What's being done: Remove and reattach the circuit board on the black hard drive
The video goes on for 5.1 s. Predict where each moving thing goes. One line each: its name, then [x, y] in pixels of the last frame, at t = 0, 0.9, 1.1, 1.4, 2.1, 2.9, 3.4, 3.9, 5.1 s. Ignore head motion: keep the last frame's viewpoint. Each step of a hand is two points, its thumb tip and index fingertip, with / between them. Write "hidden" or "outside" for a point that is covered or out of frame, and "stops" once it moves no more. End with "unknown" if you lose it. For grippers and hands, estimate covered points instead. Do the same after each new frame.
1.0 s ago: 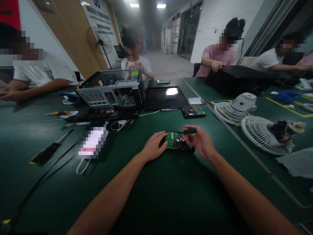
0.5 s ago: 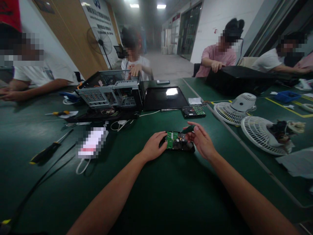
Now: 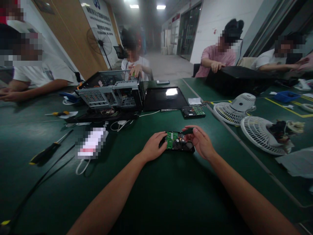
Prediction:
left hand: [166, 142]/[168, 134] [167, 142]/[169, 134] [167, 142]/[169, 134] [167, 142]/[169, 134] [167, 143]/[169, 134] [135, 127]/[129, 126] [137, 128]/[132, 130] [166, 141]/[165, 134] [166, 143]/[168, 136]

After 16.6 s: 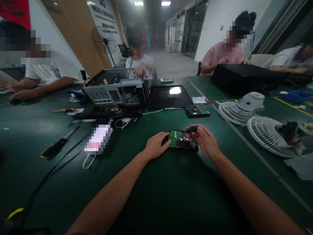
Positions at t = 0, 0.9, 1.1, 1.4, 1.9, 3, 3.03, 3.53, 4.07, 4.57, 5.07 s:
black hard drive: [183, 141] [183, 141] [182, 142] [182, 142] [182, 140] [178, 133] [178, 133] [181, 134] [199, 124] [223, 125] [221, 125]
green circuit board: [176, 138] [175, 138] [174, 141] [174, 141] [174, 138] [174, 125] [174, 125] [177, 124] [196, 115] [217, 118] [203, 128]
small green-handled screwdriver: [190, 130] [195, 129] [187, 134] [174, 137] [152, 139] [161, 141] [161, 141] [162, 143] [152, 133] [154, 133] [162, 138]
left hand: [170, 141]/[170, 133] [170, 139]/[170, 132] [169, 134]/[170, 136] [173, 133]/[178, 136] [156, 127]/[157, 131] [172, 134]/[170, 134] [172, 134]/[170, 134] [170, 133]/[169, 134] [162, 128]/[160, 129] [162, 132]/[161, 130] [167, 140]/[171, 131]
right hand: [198, 127]/[192, 126] [203, 126]/[197, 124] [192, 134]/[190, 131] [182, 142]/[181, 137] [188, 153]/[185, 128] [181, 138]/[188, 126] [183, 136]/[188, 126] [194, 129]/[181, 132] [212, 121]/[198, 120] [231, 121]/[223, 120] [223, 123]/[221, 122]

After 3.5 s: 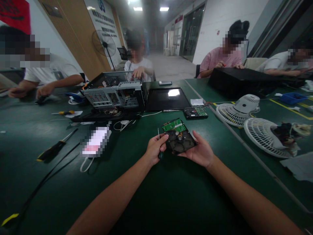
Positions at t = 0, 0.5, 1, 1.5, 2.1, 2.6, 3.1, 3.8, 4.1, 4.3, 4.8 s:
black hard drive: [179, 136] [197, 126] [220, 127] [218, 127] [198, 128] [182, 142] [174, 149] stops
green circuit board: [175, 127] [193, 117] [214, 120] [201, 130] [201, 130] [201, 130] [201, 130] [201, 130] [199, 130] [200, 130] [199, 134]
small green-handled screwdriver: [160, 145] [150, 135] [152, 135] [160, 140] [159, 139] [154, 137] [153, 133] stops
left hand: [168, 135]/[167, 136] [160, 131]/[158, 131] [161, 134]/[160, 132] [165, 142]/[169, 134] [165, 140]/[169, 138] [161, 136]/[164, 133] [160, 137]/[163, 133] [160, 138]/[163, 134] [161, 138]/[163, 135] [161, 137]/[163, 135] [158, 139]/[160, 135]
right hand: [192, 131]/[179, 134] [209, 123]/[196, 122] [228, 123]/[219, 122] [220, 125]/[218, 124] [208, 124]/[199, 123] [189, 137]/[190, 141] [213, 142]/[217, 142] [216, 126]/[216, 124] [196, 132]/[202, 121] [197, 131]/[202, 119] [196, 134]/[198, 125]

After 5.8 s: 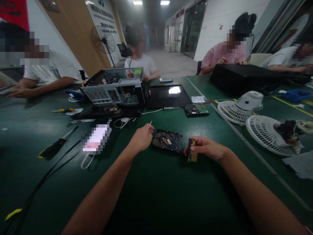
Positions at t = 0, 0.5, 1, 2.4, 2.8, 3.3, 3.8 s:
black hard drive: [167, 141] [174, 147] stops
green circuit board: [192, 150] [182, 140] [176, 136] [177, 135] [181, 136] [181, 135] [183, 139]
small green-handled screwdriver: [150, 127] [168, 135] [160, 133] [161, 134] [171, 143] [165, 137] [166, 138]
left hand: [153, 133]/[156, 130] [178, 142]/[177, 143] [172, 134]/[171, 135] [173, 134]/[172, 135] [178, 142]/[180, 138] [177, 140]/[176, 135] [177, 142]/[177, 141]
right hand: [192, 147]/[189, 146] [185, 137]/[184, 133] [182, 144]/[183, 140] [187, 141]/[185, 134] [188, 134]/[185, 135] [186, 137]/[186, 133] [182, 140]/[182, 134]

